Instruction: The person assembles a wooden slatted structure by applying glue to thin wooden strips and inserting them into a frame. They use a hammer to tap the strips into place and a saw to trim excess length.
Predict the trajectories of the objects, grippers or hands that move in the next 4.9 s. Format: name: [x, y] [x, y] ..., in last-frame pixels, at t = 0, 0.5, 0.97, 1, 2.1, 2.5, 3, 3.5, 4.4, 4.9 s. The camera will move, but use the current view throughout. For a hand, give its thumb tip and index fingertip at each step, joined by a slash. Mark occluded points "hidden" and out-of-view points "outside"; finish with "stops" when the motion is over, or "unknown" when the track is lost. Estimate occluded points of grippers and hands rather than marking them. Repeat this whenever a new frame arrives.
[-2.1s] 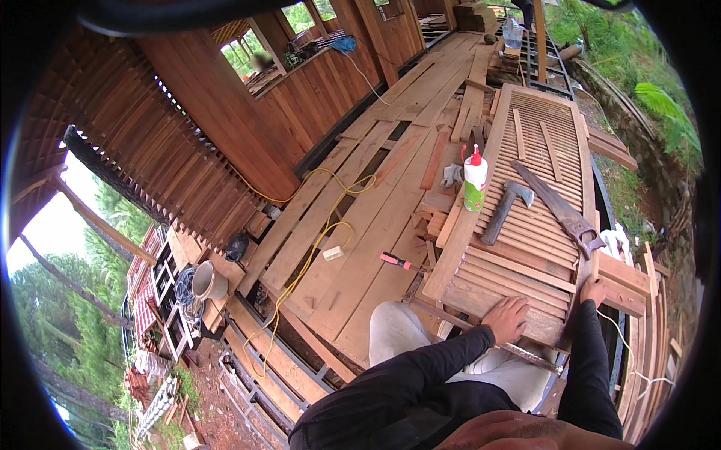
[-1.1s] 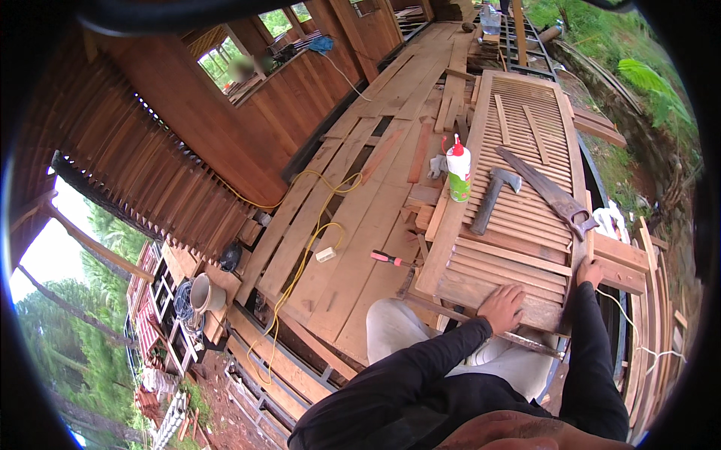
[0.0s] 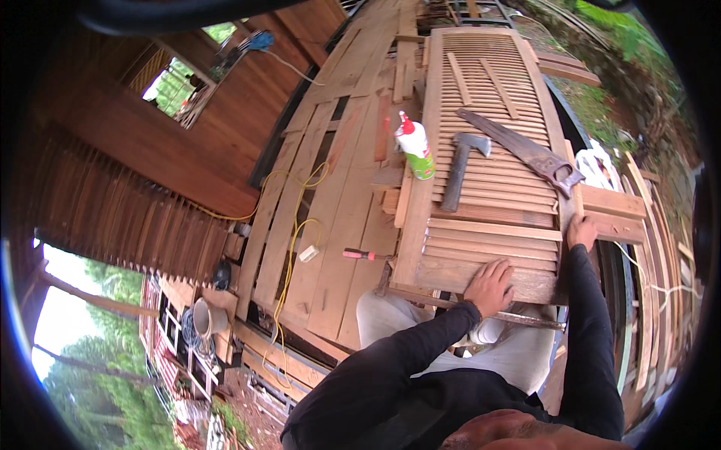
left hand: [511, 289]/[509, 267] [508, 287]/[507, 267] [528, 232]/[525, 219] [531, 232]/[528, 220] [540, 221]/[525, 225] [539, 221]/[525, 226] [546, 231]/[532, 239] [544, 230]/[530, 238] [545, 220]/[534, 221] [544, 223]/[534, 227]

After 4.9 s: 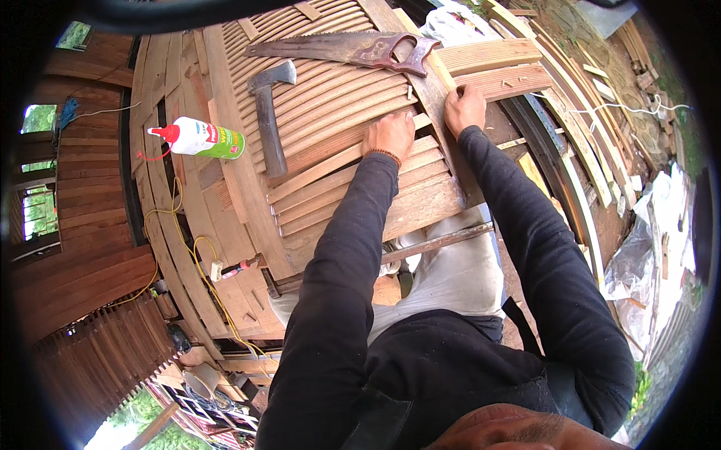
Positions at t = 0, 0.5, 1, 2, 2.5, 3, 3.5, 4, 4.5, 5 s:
white and green glue bottle with red nozzle: [204, 139] [204, 139] [204, 139] [204, 139] [204, 139] [204, 139] [232, 144] [429, 257] [537, 118] [586, 189]
left hand: [410, 117]/[402, 125] [413, 121]/[404, 127] [413, 123]/[404, 129] [416, 124]/[408, 130] [415, 122]/[408, 128] [229, 153]/[204, 162] [233, 140]/[207, 133] [386, 223]/[415, 212] [411, 153]/[393, 127] [404, 167]/[387, 135]
right hand: [451, 93]/[460, 92] [451, 93]/[460, 92] [450, 92]/[458, 92] [452, 92]/[461, 93] [451, 91]/[461, 92] [453, 87]/[462, 88] [453, 83]/[462, 82] [435, 258]/[435, 238] [524, 128]/[548, 99] [595, 217]/[642, 186]

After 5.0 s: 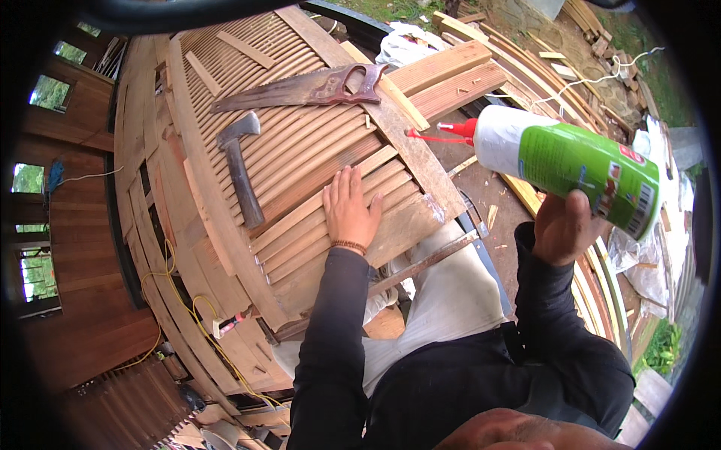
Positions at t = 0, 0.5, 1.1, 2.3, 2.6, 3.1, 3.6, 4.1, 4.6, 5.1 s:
white and green glue bottle with red nozzle: [554, 164] [475, 124] [378, 97] [354, 119] [344, 119] [352, 118] [377, 126] [504, 134] [337, 266] [190, 242]
right hand: [572, 190]/[614, 142] [471, 141]/[497, 98] [368, 112]/[385, 68] [353, 133]/[361, 91] [348, 134]/[353, 91] [353, 131]/[361, 84] [377, 145]/[383, 97] [485, 142]/[524, 103] [387, 265]/[360, 275] [381, 265]/[359, 248]

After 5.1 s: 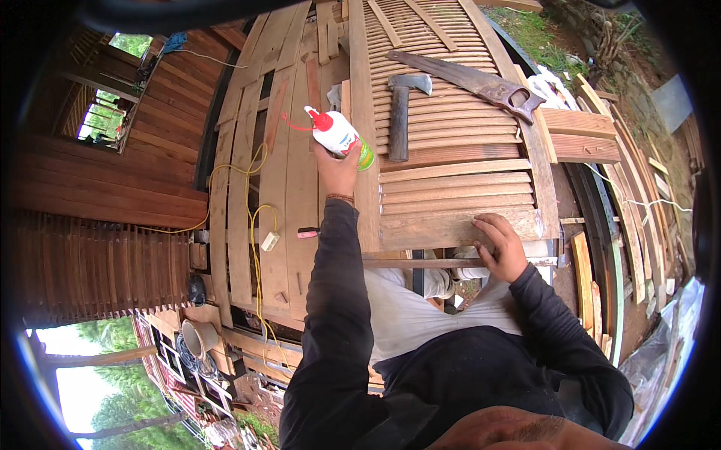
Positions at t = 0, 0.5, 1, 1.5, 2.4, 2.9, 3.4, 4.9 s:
hatchet with dark handle: [400, 116] [400, 116] [439, 111] [590, 117] [558, 120] [558, 118] [551, 117] [538, 112]
left hand: [359, 142]/[327, 127] [369, 177]/[342, 167] [440, 209]/[435, 197] [489, 180]/[478, 156] [491, 185]/[481, 159] stops
right hand: [482, 245]/[477, 220] [407, 148]/[417, 130] [435, 135]/[444, 115] [581, 104]/[577, 97] [540, 124]/[543, 118] [539, 122]/[542, 117] [536, 120]/[538, 114] [523, 114]/[524, 107]

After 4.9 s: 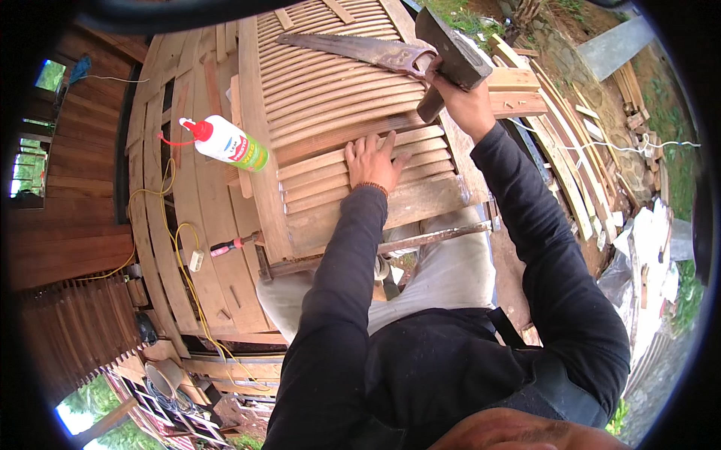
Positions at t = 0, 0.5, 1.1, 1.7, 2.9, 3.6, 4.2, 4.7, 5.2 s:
hatchet with dark handle: [446, 70] [438, 72] [434, 72] [433, 76] [522, 219] [402, 96] [340, 88] [348, 87] [348, 87]
thin light wooden slat: [360, 150] [360, 150] [360, 150] [360, 150] [361, 152] [354, 151] [352, 155] [360, 157] [366, 164]
left hand: [407, 153]/[392, 131] [408, 154]/[393, 133] [408, 154]/[393, 134] [408, 154]/[393, 135] [398, 146]/[388, 136] [351, 156]/[336, 143] [351, 161]/[338, 152] [344, 166]/[336, 153] [344, 171]/[336, 158]
right hand: [428, 75]/[429, 68] [420, 74]/[419, 67] [419, 73]/[418, 67] [417, 75]/[415, 68] [517, 209]/[513, 199] [395, 112]/[378, 91] [339, 119]/[337, 111] [357, 164]/[353, 150] [359, 169]/[360, 159]

